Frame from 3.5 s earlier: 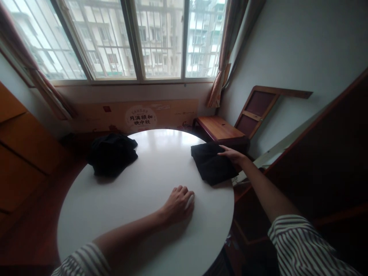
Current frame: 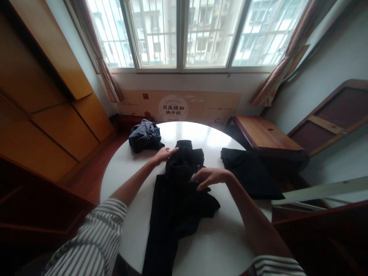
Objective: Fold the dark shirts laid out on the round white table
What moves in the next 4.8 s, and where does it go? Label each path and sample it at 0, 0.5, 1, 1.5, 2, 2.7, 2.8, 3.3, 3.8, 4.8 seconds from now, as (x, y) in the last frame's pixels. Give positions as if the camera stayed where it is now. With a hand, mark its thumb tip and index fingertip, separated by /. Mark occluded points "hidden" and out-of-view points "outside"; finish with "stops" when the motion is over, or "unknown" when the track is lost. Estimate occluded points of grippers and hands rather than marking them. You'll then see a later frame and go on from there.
black polo shirt with striped sleeve: (179, 198) (181, 197) (183, 189) (182, 195) (181, 196) (177, 188) (176, 189) (180, 194) (182, 195) (179, 185)
left hand: (179, 149)/(174, 153) (179, 144)/(184, 144) (165, 134)/(167, 130) (167, 160)/(163, 156) (164, 148)/(166, 148) (163, 136)/(160, 135) (164, 142)/(161, 144) (159, 151)/(156, 140) (167, 139)/(169, 144) (158, 128)/(160, 127)
right hand: (196, 186)/(194, 184) (195, 161)/(202, 150) (213, 149)/(209, 147) (208, 157)/(205, 156) (210, 164)/(206, 161) (185, 163)/(185, 158) (184, 194)/(182, 181) (234, 245)/(221, 242) (200, 164)/(202, 163) (204, 128)/(204, 129)

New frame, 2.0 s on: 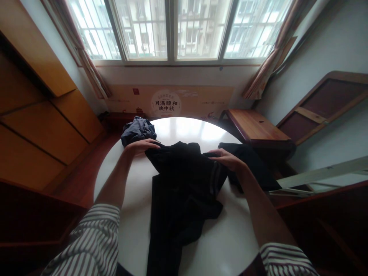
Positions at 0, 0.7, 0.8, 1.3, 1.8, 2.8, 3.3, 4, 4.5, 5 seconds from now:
black polo shirt with striped sleeve: (182, 195) (177, 187) (176, 188) (180, 193) (182, 194) (179, 184) (183, 179) (186, 187) (186, 193) (183, 187)
left hand: (161, 146)/(162, 146) (158, 133)/(156, 133) (160, 140)/(156, 142) (155, 150)/(150, 139) (163, 137)/(165, 141) (152, 126)/(154, 124) unknown
right hand: (209, 160)/(204, 157) (184, 161)/(183, 155) (184, 193)/(182, 180) (237, 240)/(225, 238) (199, 161)/(201, 160) (201, 124)/(200, 125) (199, 181)/(195, 167) (257, 251)/(242, 254) (188, 231)/(177, 235) (190, 194)/(187, 194)

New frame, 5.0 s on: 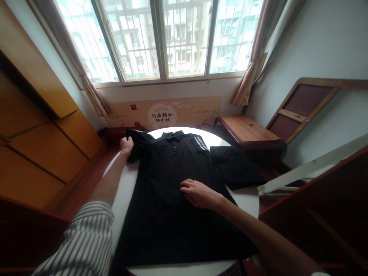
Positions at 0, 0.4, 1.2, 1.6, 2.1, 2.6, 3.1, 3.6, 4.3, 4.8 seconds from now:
right hand: (185, 195)/(183, 196) (187, 167)/(186, 167) (193, 143)/(199, 139) (203, 141)/(202, 132) (195, 173)/(193, 170) (211, 260)/(197, 235) (197, 249)/(187, 236) (200, 242)/(189, 232) (217, 224)/(204, 219) (218, 226)/(211, 229)

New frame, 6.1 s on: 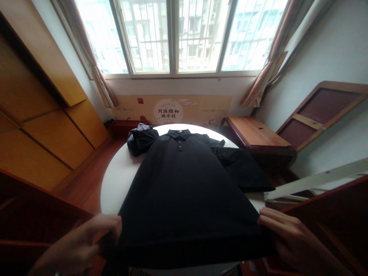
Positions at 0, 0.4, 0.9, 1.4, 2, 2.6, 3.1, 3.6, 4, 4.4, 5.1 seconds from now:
black polo shirt with striped sleeve: (183, 186) (185, 189) (185, 189) (185, 189) (186, 186) (185, 185) (184, 183) (183, 182) (184, 181) (184, 175) (183, 178)
left hand: (109, 238)/(113, 243) (143, 195)/(145, 195) (167, 140)/(170, 139) (174, 146)/(171, 142) (179, 151)/(177, 146) unknown
right hand: (270, 227)/(253, 227) (226, 219)/(219, 210) (189, 220)/(192, 216) (205, 177)/(204, 179) (213, 143)/(218, 136) (201, 139)/(203, 139) (200, 135)/(202, 135) (201, 139)/(203, 138) (208, 128)/(206, 127) (197, 142)/(195, 140) (233, 232)/(213, 222)

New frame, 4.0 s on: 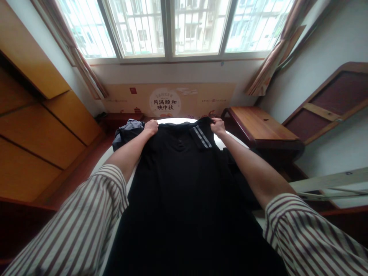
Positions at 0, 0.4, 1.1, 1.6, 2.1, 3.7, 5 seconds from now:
black polo shirt with striped sleeve: (183, 188) (182, 185) (182, 192) (182, 204) (183, 194) hidden (179, 196)
left hand: (160, 128)/(158, 125) (170, 142)/(169, 141) (113, 257)/(136, 248) (112, 267)/(115, 269) (135, 138)/(123, 136) unknown
right hand: (211, 124)/(208, 122) (199, 143)/(196, 140) (250, 271)/(222, 254) outside (154, 211)/(150, 193) (155, 213)/(151, 193) outside

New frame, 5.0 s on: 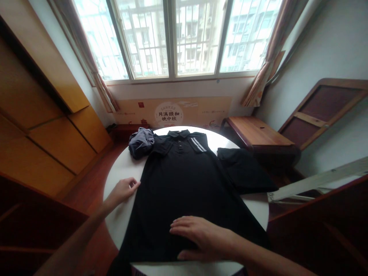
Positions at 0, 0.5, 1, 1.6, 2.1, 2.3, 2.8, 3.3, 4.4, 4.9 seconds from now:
black polo shirt with striped sleeve: (183, 189) (183, 189) (182, 182) (182, 182) (189, 214) (188, 212) (188, 208) (175, 185) (175, 180) (178, 179)
left hand: (141, 183)/(137, 188) (153, 134)/(154, 134) (158, 136)/(154, 136) (154, 128)/(154, 128) (117, 206)/(123, 203) (124, 211)/(130, 208) (150, 166)/(147, 166) (141, 152)/(139, 152) (218, 187)/(218, 183) (225, 191)/(228, 187)
right hand: (182, 259)/(168, 234) (206, 139)/(207, 139) (202, 133)/(207, 131) (203, 128)/(205, 126) unknown

